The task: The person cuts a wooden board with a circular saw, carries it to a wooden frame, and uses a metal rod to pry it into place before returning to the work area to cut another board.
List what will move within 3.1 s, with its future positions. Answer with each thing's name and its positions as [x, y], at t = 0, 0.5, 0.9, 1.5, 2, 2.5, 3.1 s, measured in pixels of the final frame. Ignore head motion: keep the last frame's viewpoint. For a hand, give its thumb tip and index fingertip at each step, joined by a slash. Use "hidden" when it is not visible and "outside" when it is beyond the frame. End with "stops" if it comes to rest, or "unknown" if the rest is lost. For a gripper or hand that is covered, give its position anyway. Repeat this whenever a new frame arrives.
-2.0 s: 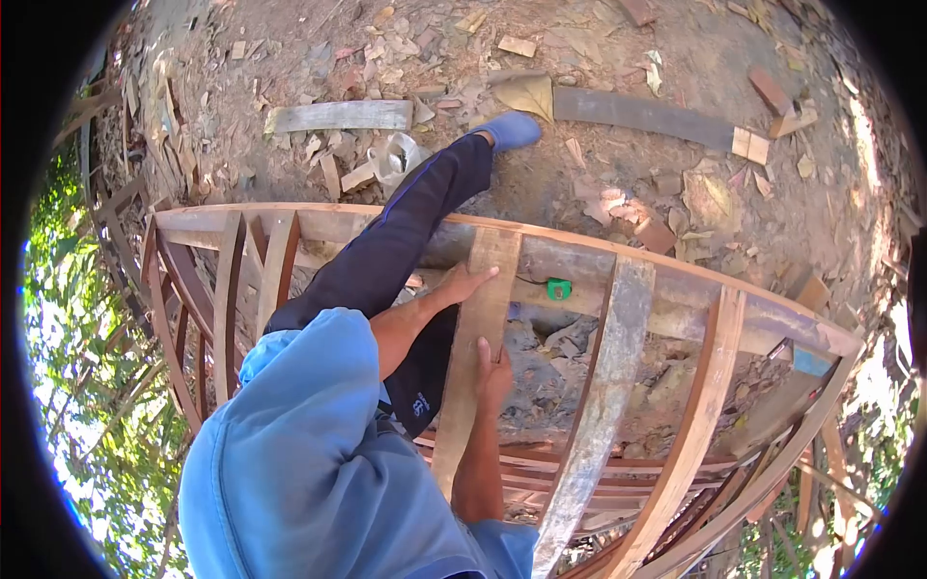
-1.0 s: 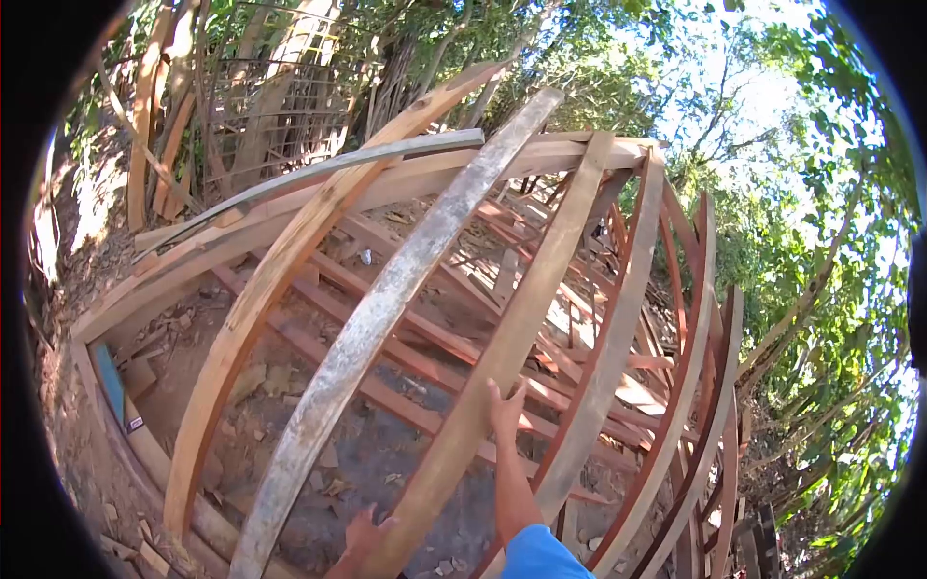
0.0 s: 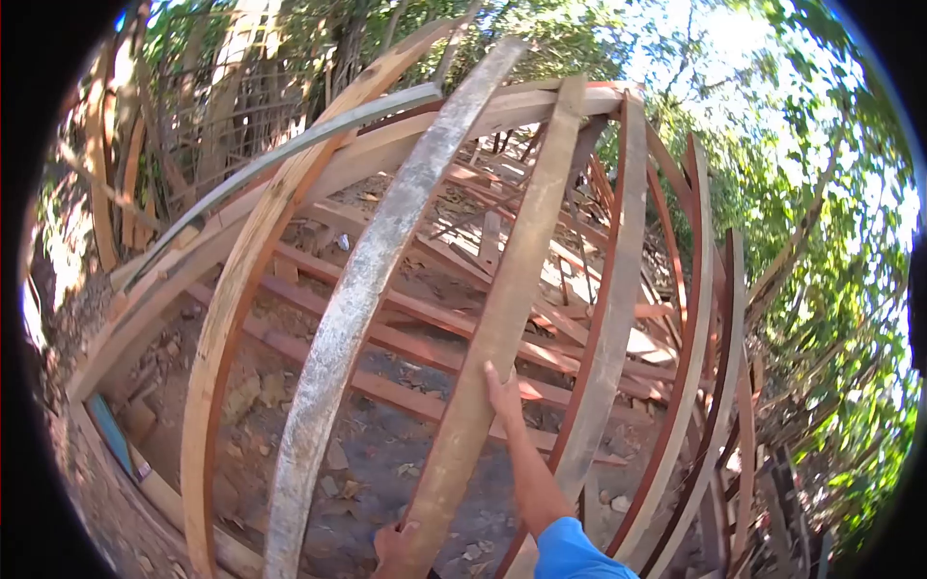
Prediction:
smooth tan wooden plank: [504, 318] [509, 295] [508, 333] [433, 471] [417, 488] [423, 434] [423, 434]
left hand: [415, 525]/[406, 527] [410, 522]/[404, 527] [376, 540]/[375, 532] unknown
right hand: [490, 361]/[496, 352] [497, 364]/[519, 361] [451, 460]/[489, 433] [403, 526]/[406, 502] [365, 544]/[379, 521] outside [184, 555]/[195, 554]

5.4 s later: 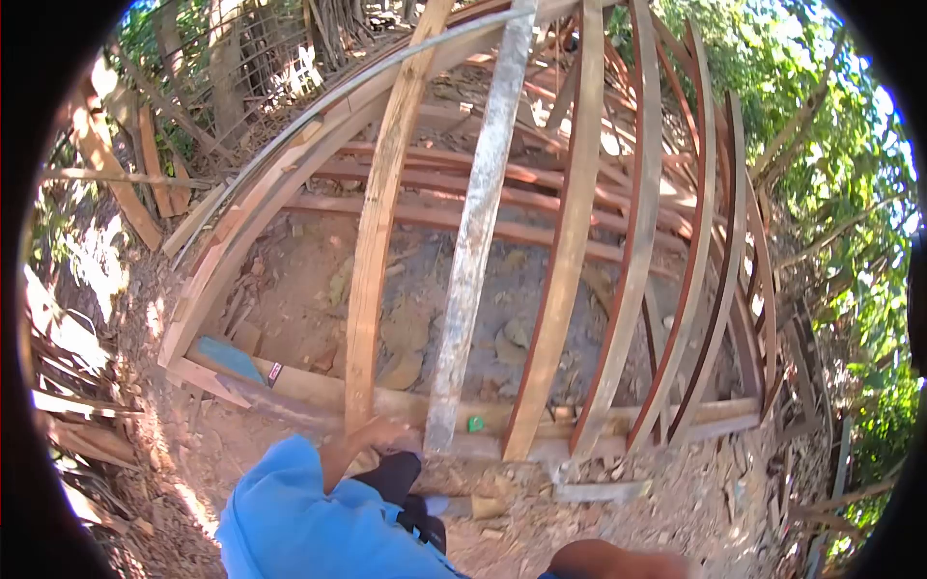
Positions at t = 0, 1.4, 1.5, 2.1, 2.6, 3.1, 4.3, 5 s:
weathered grey-white plank: [478, 217] [463, 264] [464, 251] [470, 281] stops
ribbed metal rod: hidden [564, 409] [566, 407] [553, 458] [466, 507] [448, 512] [446, 503] [450, 488]
left hand: [406, 431]/[407, 432] [463, 283]/[440, 285] [463, 287]/[440, 286] [512, 415]/[510, 430] [470, 474]/[471, 491] [460, 480]/[451, 493] unknown
right hand: outside [548, 406]/[551, 414] [552, 405]/[555, 413] [549, 522]/[543, 536] [472, 556]/[477, 556] [447, 562]/[457, 559] [452, 546]/[443, 559] [461, 528]/[444, 536]

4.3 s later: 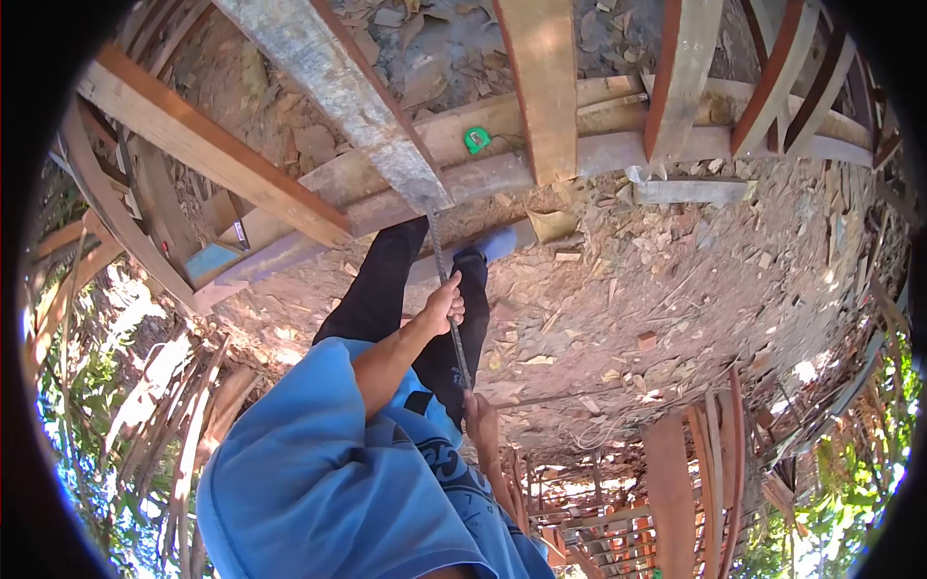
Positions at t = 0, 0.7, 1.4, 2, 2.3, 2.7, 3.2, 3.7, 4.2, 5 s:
weathered grey-white plank: [297, 43] [297, 43] [297, 43] [297, 43] [297, 43] [297, 43] [297, 43] [297, 43] [261, 8] hidden
ribbed metal rod: [452, 318] [441, 307] [433, 293] [430, 291] [431, 288] [423, 286] [439, 307] [472, 292] [490, 108] hidden
right hand: [471, 392]/[468, 406] [458, 401]/[442, 410] [438, 385]/[424, 401] [435, 389]/[423, 404] [435, 386]/[419, 408] [411, 371]/[404, 385] [445, 401]/[451, 415] [475, 402]/[473, 419] [493, 147]/[503, 163] [324, 64]/[349, 51]

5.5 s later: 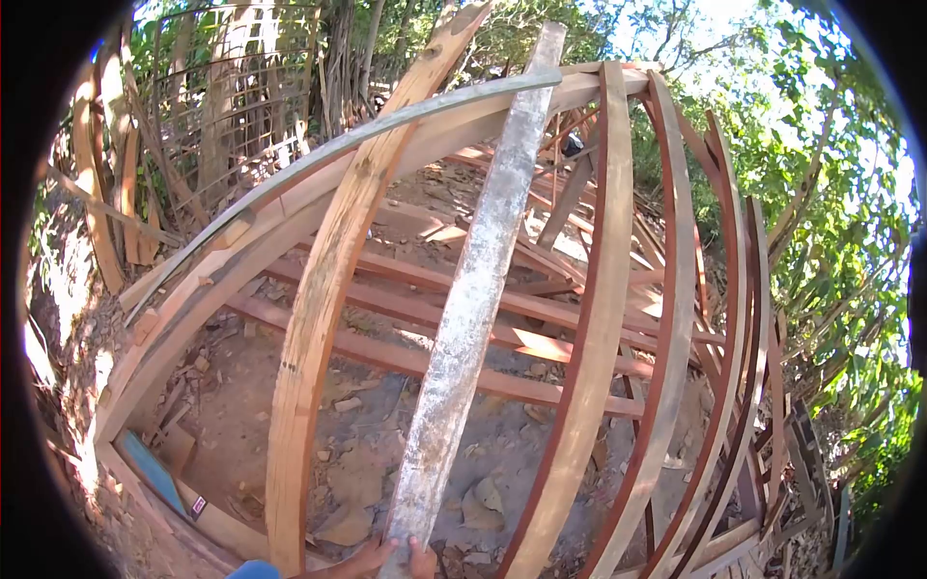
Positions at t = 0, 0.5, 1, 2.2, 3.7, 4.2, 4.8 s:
weathered grey-white plank: [475, 289] [479, 282] [505, 302] hidden hidden hidden outside
left hand: [395, 539]/[395, 528] [378, 420]/[393, 423] [488, 310]/[509, 325] unknown
right hand: [409, 536]/[414, 542] [406, 531]/[414, 536] [419, 531]/[430, 532] unknown

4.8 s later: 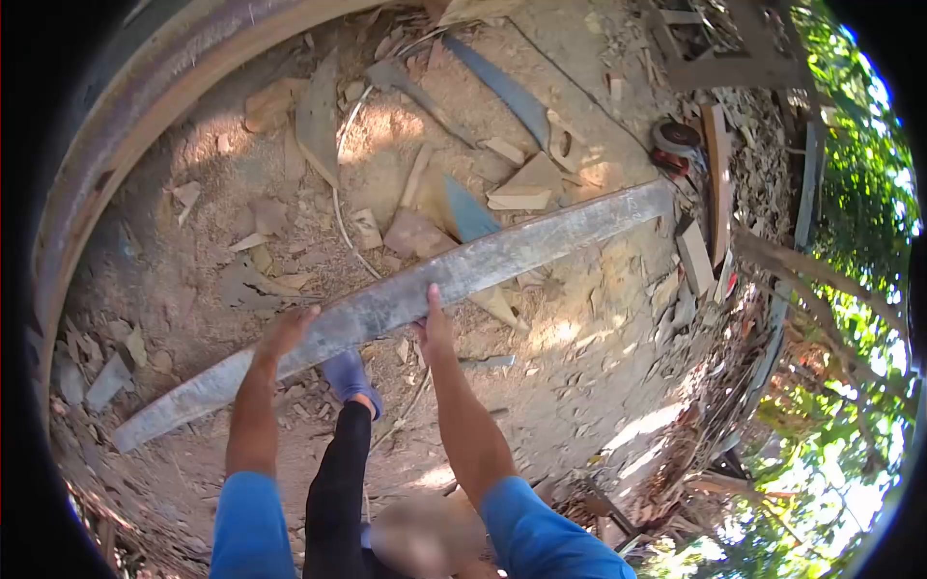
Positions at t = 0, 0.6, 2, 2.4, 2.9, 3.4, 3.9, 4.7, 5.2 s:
weathered grey-white plank: [406, 297] [395, 281] [395, 281] [445, 244] [469, 253] [491, 247] stops
red circular saw: [676, 148] [676, 148] [676, 148] [676, 148] [676, 148] [672, 145] [696, 168] [635, 263] [630, 271]
left hand: [318, 312]/[308, 313] [367, 419]/[357, 417] [715, 378]/[708, 383] [563, 267]/[560, 270] [565, 259]/[566, 263] [590, 248]/[584, 251] [560, 259]/[560, 262] [540, 279]/[537, 277] [590, 300]/[588, 287]
right hand: [434, 286]/[420, 292] [521, 418]/[514, 398] [740, 291]/[735, 286] [628, 172]/[610, 174] [637, 172]/[622, 174] [656, 165]/[657, 160] [693, 173]/[692, 167] [663, 262]/[653, 256] [650, 270]/[642, 262]

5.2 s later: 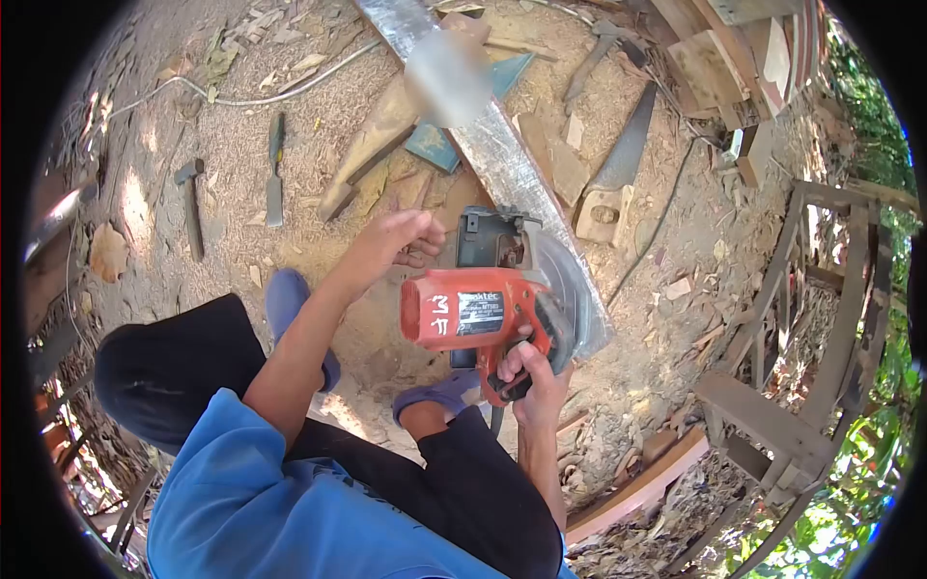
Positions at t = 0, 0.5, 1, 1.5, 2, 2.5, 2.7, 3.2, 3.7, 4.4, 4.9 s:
red circular saw: [500, 304] [486, 301] [482, 293] [481, 291] [479, 291] [479, 288] [479, 286] [481, 279] [484, 268] [485, 249] hidden
left hand: [421, 204]/[437, 227] [471, 87]/[452, 80] [488, 81]/[474, 57] stops
right hand: [523, 345]/[527, 327] [510, 340]/[513, 321] [507, 334]/[512, 320] [506, 335]/[510, 326] [504, 333]/[507, 332] [503, 330]/[508, 327] [502, 329]/[506, 325] [505, 321]/[506, 321] [504, 309]/[506, 309] [503, 291]/[506, 288] unknown

